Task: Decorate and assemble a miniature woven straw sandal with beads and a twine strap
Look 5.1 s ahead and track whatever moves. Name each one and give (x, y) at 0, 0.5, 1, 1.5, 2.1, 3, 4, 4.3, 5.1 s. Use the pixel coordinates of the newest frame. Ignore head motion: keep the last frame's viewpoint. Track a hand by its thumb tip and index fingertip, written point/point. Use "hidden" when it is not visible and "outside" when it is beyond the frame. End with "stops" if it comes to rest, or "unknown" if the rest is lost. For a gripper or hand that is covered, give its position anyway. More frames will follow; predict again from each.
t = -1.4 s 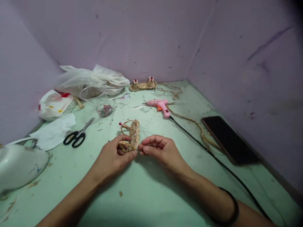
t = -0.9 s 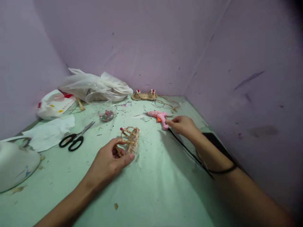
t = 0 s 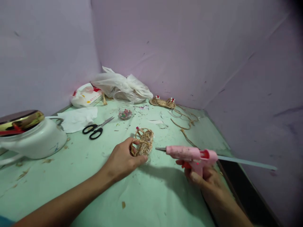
miniature woven straw sandal: (144, 143) (144, 143) (145, 142) (144, 142) (145, 145) (150, 150) (153, 151) stops
pink hot glue gun: (194, 156) (189, 164) (189, 163) (188, 164) (200, 155) (201, 148) (198, 154) (196, 154) (202, 144)
left hand: (145, 156)/(140, 146) (146, 156)/(141, 146) (146, 156)/(141, 145) (146, 156)/(141, 146) (146, 159)/(140, 149) (145, 156)/(143, 149) (152, 141)/(150, 147) stops
right hand: (191, 171)/(183, 167) (185, 177)/(181, 172) (186, 176)/(183, 172) (185, 177)/(182, 176) (191, 171)/(187, 170) (199, 159)/(189, 159) (200, 165)/(187, 169) (196, 165)/(187, 167) (199, 153)/(192, 155)

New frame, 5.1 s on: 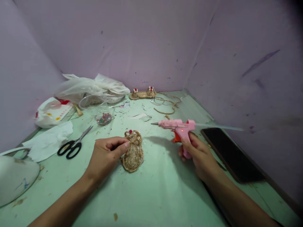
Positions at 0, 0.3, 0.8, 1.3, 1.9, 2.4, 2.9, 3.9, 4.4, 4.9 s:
miniature woven straw sandal: (133, 151) (133, 151) (133, 151) (127, 147) (130, 142) (128, 148) (126, 149) (126, 149) (126, 149) (120, 160)
pink hot glue gun: (180, 127) (171, 123) stops
left hand: (130, 144)/(130, 147) (130, 148)/(132, 148) (117, 162)/(121, 152) (123, 169)/(126, 153) (123, 164)/(130, 149) (127, 155)/(129, 166) (128, 157)/(125, 165) (131, 157)/(125, 172) (129, 154)/(123, 167) (110, 149)/(112, 147)
right hand: (180, 137)/(176, 140) (175, 132)/(172, 131) (149, 140)/(141, 137) (141, 148)/(136, 134) (137, 154)/(138, 147) (139, 157)/(137, 156) (140, 159)/(134, 158) (141, 163)/(134, 164) (141, 161)/(135, 162) (136, 161)/(136, 159)

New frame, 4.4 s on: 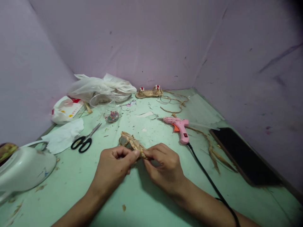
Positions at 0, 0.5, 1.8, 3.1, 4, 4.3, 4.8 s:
miniature woven straw sandal: (134, 145) (128, 156) (128, 178) (140, 158) stops
left hand: (137, 150)/(131, 163) (119, 144)/(121, 143) (132, 141)/(130, 145) (128, 169)/(132, 170) (129, 169)/(131, 174) (129, 170)/(131, 177) unknown
right hand: (148, 158)/(143, 158) (143, 157)/(143, 155) (161, 139)/(157, 135) (153, 171)/(151, 172) (154, 170)/(152, 171) (153, 169)/(151, 169) (152, 175)/(154, 170)

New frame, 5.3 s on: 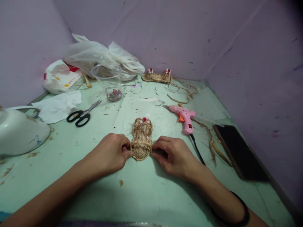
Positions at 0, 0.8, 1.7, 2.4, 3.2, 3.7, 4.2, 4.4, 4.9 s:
miniature woven straw sandal: (142, 139) (142, 139) (134, 128) (138, 131) (138, 132) (137, 131) (138, 132) (137, 131) (136, 130)
left hand: (132, 152)/(130, 154) (129, 143)/(126, 150) (131, 133)/(122, 128) (133, 136)/(128, 129) (135, 134)/(125, 130) (134, 135)/(127, 129) (135, 135)/(127, 131) (133, 135)/(127, 129) (132, 134)/(125, 128)
right hand: (154, 155)/(151, 153) (159, 142)/(155, 143) (153, 146)/(151, 145) (152, 147)/(151, 148) (155, 149)/(151, 145) (158, 147)/(151, 144) (156, 147)/(154, 144) (158, 147)/(155, 146) (156, 141)/(153, 142)

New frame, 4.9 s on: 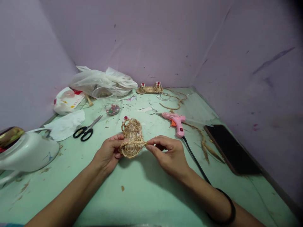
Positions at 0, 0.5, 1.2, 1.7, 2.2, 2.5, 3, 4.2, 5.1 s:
miniature woven straw sandal: (132, 138) (133, 139) (133, 138) (129, 134) (133, 137) (135, 139) (136, 143) stops
left hand: (129, 142)/(124, 138) (130, 142)/(123, 139) (131, 141)/(123, 138) (127, 140)/(120, 136) (131, 141)/(123, 138) (134, 141)/(127, 140) (125, 157)/(130, 154) (124, 156)/(133, 149) (122, 153)/(128, 154)
right hand: (149, 146)/(146, 147) (150, 148)/(147, 148) (150, 146)/(146, 148) (153, 143)/(147, 137) (146, 144)/(146, 145) (147, 147)/(149, 148) (150, 149)/(149, 149) (151, 148)/(148, 144) (152, 148)/(149, 146)

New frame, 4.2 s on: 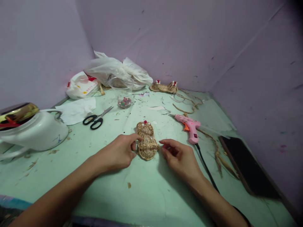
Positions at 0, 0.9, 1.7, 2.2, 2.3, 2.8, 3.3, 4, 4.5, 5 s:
miniature woven straw sandal: (147, 141) (146, 141) (148, 140) (150, 136) (151, 135) (155, 134) (145, 147) (150, 151) (150, 150) (147, 149)
left hand: (133, 152)/(143, 147) (132, 148)/(137, 150) (131, 140)/(145, 139) (137, 139)/(146, 136) (140, 138)/(148, 135) (142, 133)/(149, 132) (145, 133)/(139, 138) (148, 139)/(144, 144) (147, 141)/(144, 146) (144, 137)/(141, 141)
right hand: (162, 149)/(158, 144) (163, 149)/(159, 146) (166, 146)/(158, 139) (164, 147)/(156, 139) (163, 147)/(157, 139) (163, 147)/(161, 138) (171, 140)/(167, 137) (169, 145)/(165, 142) (170, 142)/(172, 139) (170, 142)/(165, 140)

